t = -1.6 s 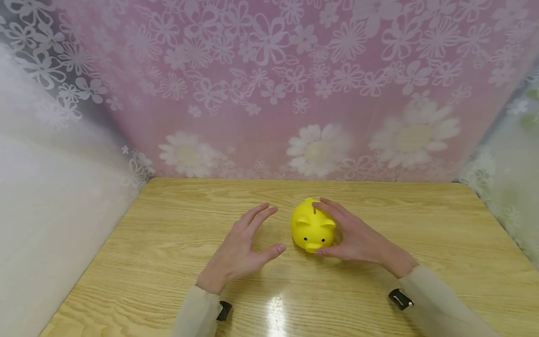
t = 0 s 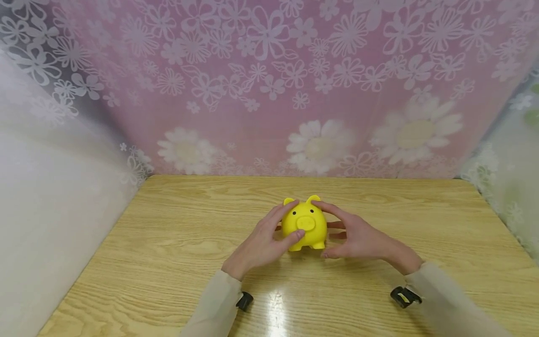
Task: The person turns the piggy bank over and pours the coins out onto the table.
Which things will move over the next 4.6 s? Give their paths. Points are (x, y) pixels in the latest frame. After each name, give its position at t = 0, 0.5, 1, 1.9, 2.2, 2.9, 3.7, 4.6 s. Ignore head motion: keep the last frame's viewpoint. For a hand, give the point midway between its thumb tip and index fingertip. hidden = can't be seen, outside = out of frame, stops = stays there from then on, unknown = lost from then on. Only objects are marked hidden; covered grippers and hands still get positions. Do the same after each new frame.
black round plug: hidden (314, 243) (312, 238) (309, 222) (309, 222) (311, 226) stops
left hand: (307, 216) (311, 219) (309, 209) (305, 196) (306, 197) stops
right hand: (322, 227) (327, 219) (327, 214) (319, 225) (315, 225) (318, 228) (318, 230) (321, 225)

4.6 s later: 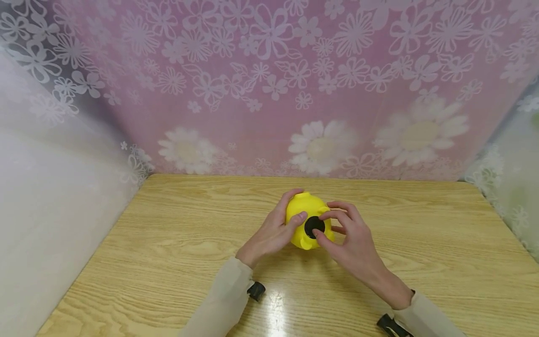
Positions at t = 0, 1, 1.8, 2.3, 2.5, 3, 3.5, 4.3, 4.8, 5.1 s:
black round plug: (314, 227) (316, 217) (318, 221) (318, 220) (318, 220) (317, 221) (317, 223) (344, 231) (387, 245) (392, 246)
right hand: (324, 228) (325, 222) (327, 227) (326, 224) (327, 224) (327, 226) (328, 226) (353, 230) (394, 241) (401, 243)

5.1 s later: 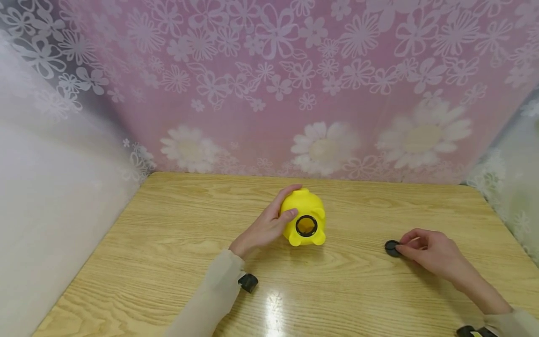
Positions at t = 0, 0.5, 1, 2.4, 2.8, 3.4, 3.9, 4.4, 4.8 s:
yellow piggy bank: (303, 217) (310, 218) (319, 224) (320, 213) (319, 215) (319, 205) (321, 200) (318, 202) (314, 212)
left hand: (307, 197) (313, 197) (322, 202) (319, 199) (319, 212) (315, 218) (314, 225) (314, 220) (312, 199)
right hand: (402, 245) (377, 227) (344, 213) (336, 204) (334, 215) (336, 219) (338, 227) (338, 220) (333, 201)

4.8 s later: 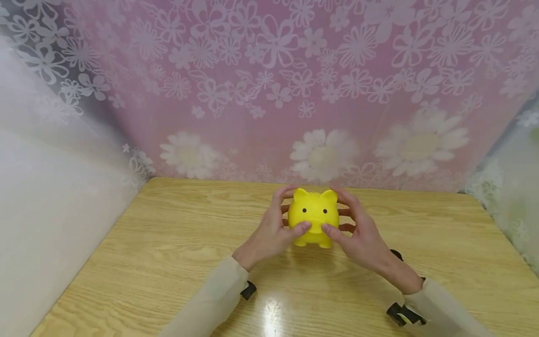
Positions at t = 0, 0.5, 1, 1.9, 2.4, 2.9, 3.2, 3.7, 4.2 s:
yellow piggy bank: (313, 218) (313, 219) (314, 222) (315, 202) (315, 200) (317, 201) (314, 212) (314, 233) (314, 200)
left hand: (311, 205) (311, 200) (312, 200) (313, 206) (311, 220) (312, 222) (314, 200) (313, 205) (314, 214)
right hand: (332, 207) (330, 205) (331, 204) (331, 202) (337, 224) (336, 225) (329, 200) (329, 204) (335, 214)

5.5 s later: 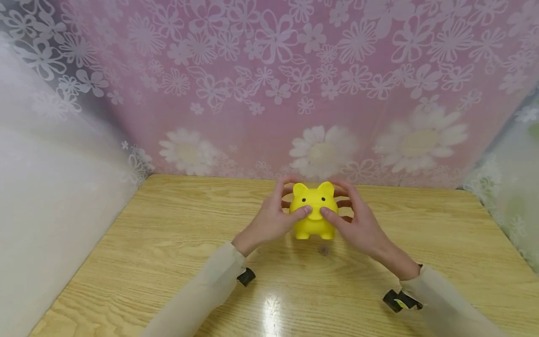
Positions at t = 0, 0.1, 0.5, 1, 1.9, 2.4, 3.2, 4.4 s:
yellow piggy bank: (313, 211) (314, 213) (314, 227) (311, 226) (315, 201) (315, 211) (316, 193) (314, 209)
left hand: (312, 193) (311, 192) (311, 198) (308, 199) (314, 217) (311, 192) (315, 212) (313, 210)
right hand: (330, 195) (330, 194) (329, 201) (326, 201) (332, 217) (327, 192) (334, 218) (326, 211)

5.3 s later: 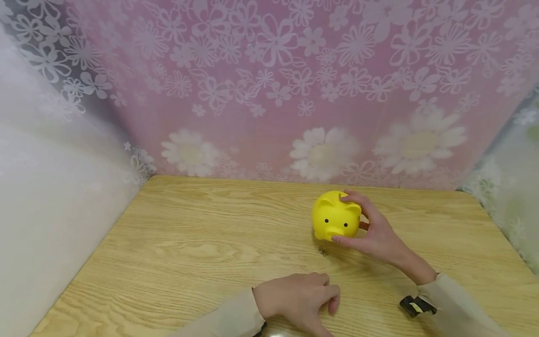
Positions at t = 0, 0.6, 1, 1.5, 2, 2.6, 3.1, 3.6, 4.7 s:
yellow piggy bank: (336, 216) (337, 215) (338, 214) (338, 216) (327, 227) (324, 216) (323, 213) (322, 215) (321, 217)
left hand: (335, 324) (332, 333) (326, 319) (305, 234) (325, 209) (324, 209) (317, 229) (321, 211) (322, 196)
right hand: (343, 218) (344, 216) (345, 215) (344, 217) (339, 210) (336, 206) (339, 230) (336, 207) (335, 196)

